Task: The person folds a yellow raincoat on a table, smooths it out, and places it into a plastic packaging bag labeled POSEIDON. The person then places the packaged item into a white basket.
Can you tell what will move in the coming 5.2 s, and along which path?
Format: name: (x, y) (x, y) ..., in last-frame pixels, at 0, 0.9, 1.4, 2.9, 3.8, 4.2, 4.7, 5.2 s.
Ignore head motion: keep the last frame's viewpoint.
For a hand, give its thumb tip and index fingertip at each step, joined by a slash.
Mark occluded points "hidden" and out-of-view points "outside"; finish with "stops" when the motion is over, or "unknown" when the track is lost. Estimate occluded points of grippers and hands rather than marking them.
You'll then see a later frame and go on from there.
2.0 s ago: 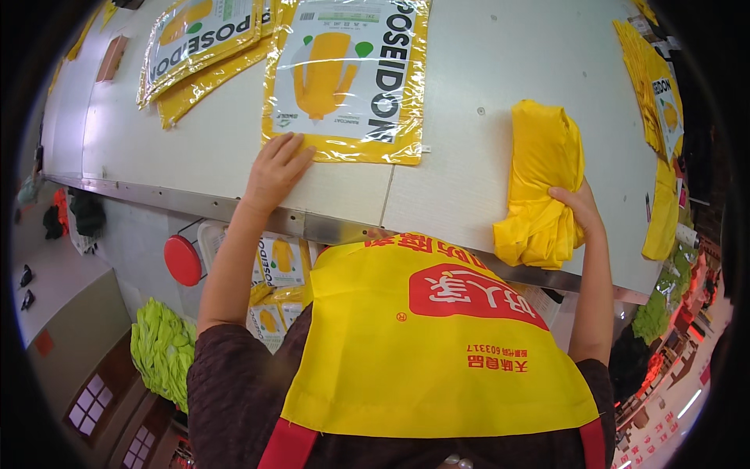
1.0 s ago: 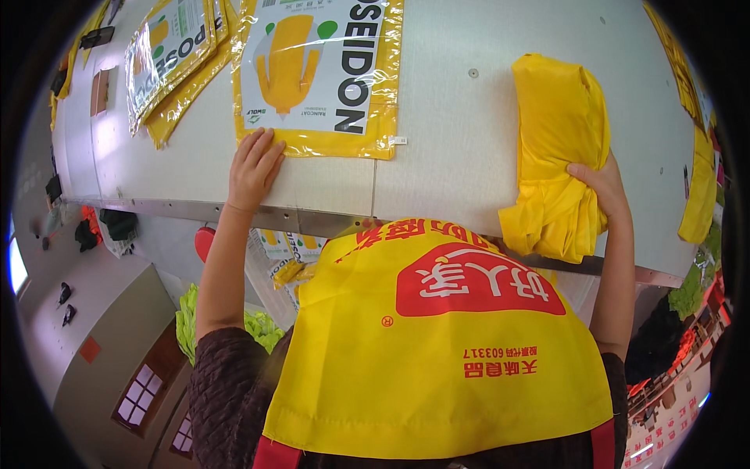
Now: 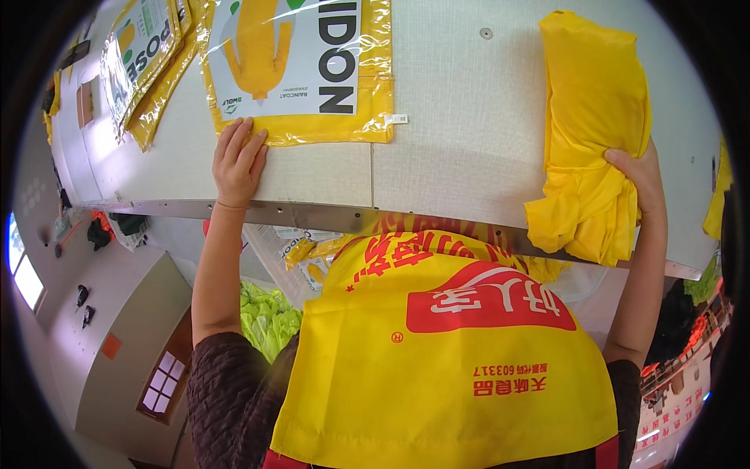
yellow POSEIDON packaging bag: (293, 53) (354, 11) (398, 87) (317, 53) outside (522, 8) (455, 16) outside
folded yellow raincoat: (592, 138) (589, 128) (597, 135) (510, 154) (512, 229) (519, 212) (468, 187) (484, 124)
left hand: (263, 142)/(261, 131) (307, 141)/(320, 117) (397, 158)/(395, 150) (393, 156)/(387, 143) (434, 161)/(395, 111) (410, 236)/(386, 183) (406, 173)/(392, 143) (424, 184)/(423, 177)
right hand: (610, 149)/(612, 112) (606, 139)/(606, 89) (614, 146)/(617, 99) (525, 179)/(529, 125) (545, 171)/(517, 65) (544, 132)/(554, 79) (524, 94)/(522, 42) (548, 45)/(536, 18)

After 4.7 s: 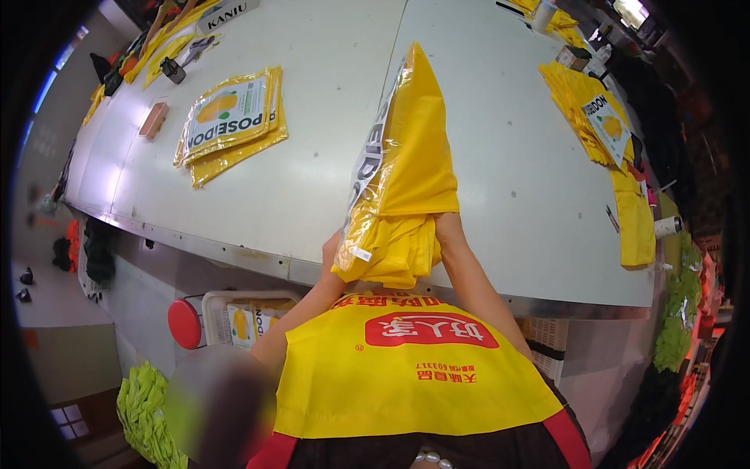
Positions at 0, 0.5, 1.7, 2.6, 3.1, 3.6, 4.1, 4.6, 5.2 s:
yellow POSEIDON packaging bag: (404, 164) (422, 153) (406, 157) (409, 152) (393, 147) (379, 149) (377, 155) (397, 168) (401, 181)
folded yellow raincoat: (404, 244) (414, 223) (405, 204) (473, 180) (452, 154) (434, 155) (433, 141) (397, 204) (380, 224)
left hand: (370, 246)/(365, 229) (380, 255)/(379, 257) (453, 234)/(461, 240) (427, 201)/(423, 198) (420, 190)/(412, 188) (407, 192)/(399, 191) (397, 208)/(404, 183) (364, 226)/(367, 190) (356, 227)/(357, 211)
right hand: (427, 186)/(429, 169) (445, 172)/(443, 162) (433, 205)/(431, 192) (414, 172)/(412, 160) (389, 139)/(390, 128) (372, 180)/(370, 163) (384, 188)/(380, 169) (414, 225)/(418, 192) (427, 240)/(414, 212)

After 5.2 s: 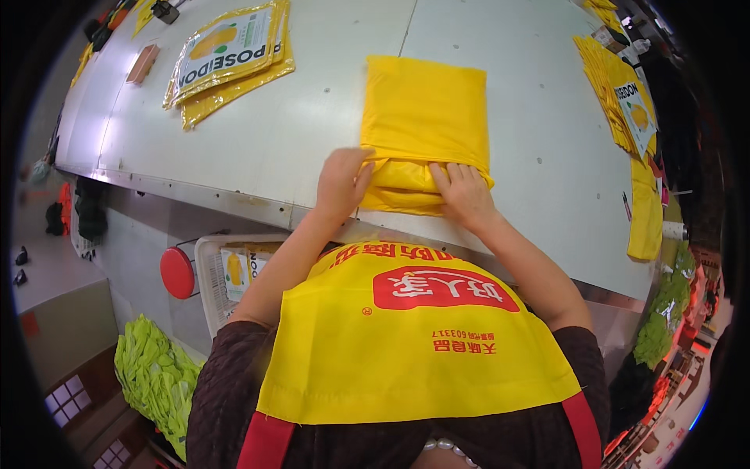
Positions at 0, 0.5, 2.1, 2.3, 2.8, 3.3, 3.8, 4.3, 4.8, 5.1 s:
yellow POSEIDON packaging bag: (424, 127) (419, 119) (416, 133) (415, 131) (413, 138) (405, 145) (411, 139) stops
folded yellow raincoat: (405, 176) (384, 159) hidden (366, 180) (408, 188) (408, 188) hidden hidden hidden hidden
left hand: (370, 174)/(373, 157) (400, 188)/(399, 174) (372, 201)/(359, 190) (401, 233)/(395, 220) (452, 222)/(450, 217) (460, 220)/(455, 213) (433, 192)/(430, 187) (446, 200)/(446, 199) (453, 198)/(447, 196) (391, 167)/(373, 142)
right hand: (445, 194)/(436, 163) (441, 165)/(436, 145) (386, 188)/(356, 178) (387, 185)/(357, 174) (407, 162)/(396, 133) (443, 192)/(442, 137) (455, 192)/(452, 184) (478, 192)/(484, 185) (477, 194)/(480, 206) (461, 191)/(464, 206)

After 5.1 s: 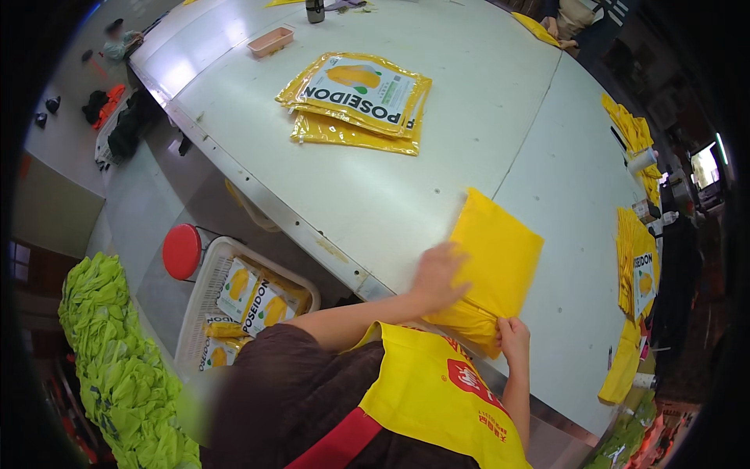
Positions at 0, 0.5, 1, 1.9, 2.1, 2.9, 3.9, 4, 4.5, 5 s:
yellow POSEIDON packaging bag: (486, 267) (479, 278) (480, 293) (472, 315) (420, 338) (199, 367) hidden hidden hidden hidden
loose yellow hooded raincoat: hidden hidden (442, 446) (442, 446) (442, 446) (442, 446) (442, 446) (442, 446) (446, 443) outside
left hand: (465, 281)/(461, 255) (446, 281)/(446, 276) (427, 259)/(431, 263) (437, 312)/(413, 297) (380, 346)/(360, 329) (200, 401)/(190, 399) (512, 381)/(531, 367) (517, 376)/(536, 360) (525, 373)/(535, 342) (486, 426)/(530, 410)
right hand: (501, 317)/(499, 329) (435, 302)/(438, 308) (464, 356)/(493, 338) (506, 341)/(511, 328) (470, 364)/(478, 343) (244, 371)/(244, 352) (391, 455)/(391, 454) (408, 452)/(407, 451) (427, 451)/(426, 450) outside

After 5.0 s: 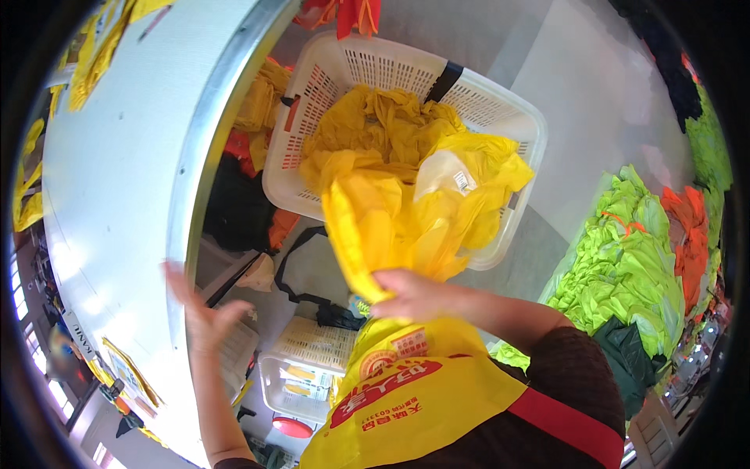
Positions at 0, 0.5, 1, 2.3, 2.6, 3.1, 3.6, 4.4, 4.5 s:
loose yellow hooded raincoat: (410, 217) (267, 457) outside (123, 446) (88, 298) (132, 293) (141, 290) (103, 312) (102, 318)
left hand: (247, 304)/(178, 267) outside outside unknown
right hand: (368, 313)/(375, 301) (324, 314)/(314, 277) outside unknown

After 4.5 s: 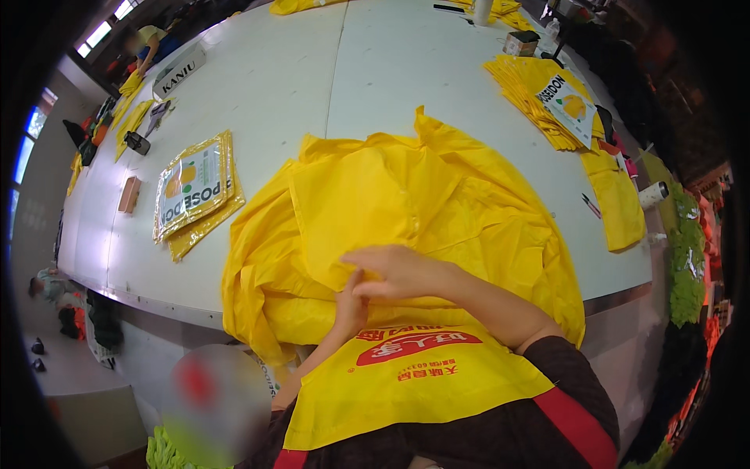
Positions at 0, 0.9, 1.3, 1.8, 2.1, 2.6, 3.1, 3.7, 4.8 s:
loose yellow hooded raincoat: (398, 223) (418, 225) (408, 232) (401, 241) (385, 240) (377, 245) (378, 247) (379, 253) (385, 246)
left hand: (359, 270)/(363, 262) (352, 292)/(360, 280) (383, 288)/(379, 291) (301, 270)/(295, 253) (296, 265)/(299, 260) (323, 267)/(310, 254) (359, 236)/(354, 233) (352, 238)/(346, 233) (355, 280)/(354, 265)
right hand: (360, 288)/(351, 263) (373, 266)/(369, 253) (405, 288)/(402, 278) (442, 259)/(440, 241) (439, 225)/(432, 224) (427, 264)/(422, 243) (411, 237)/(424, 239) (418, 264)/(420, 247) (457, 252)/(453, 238)

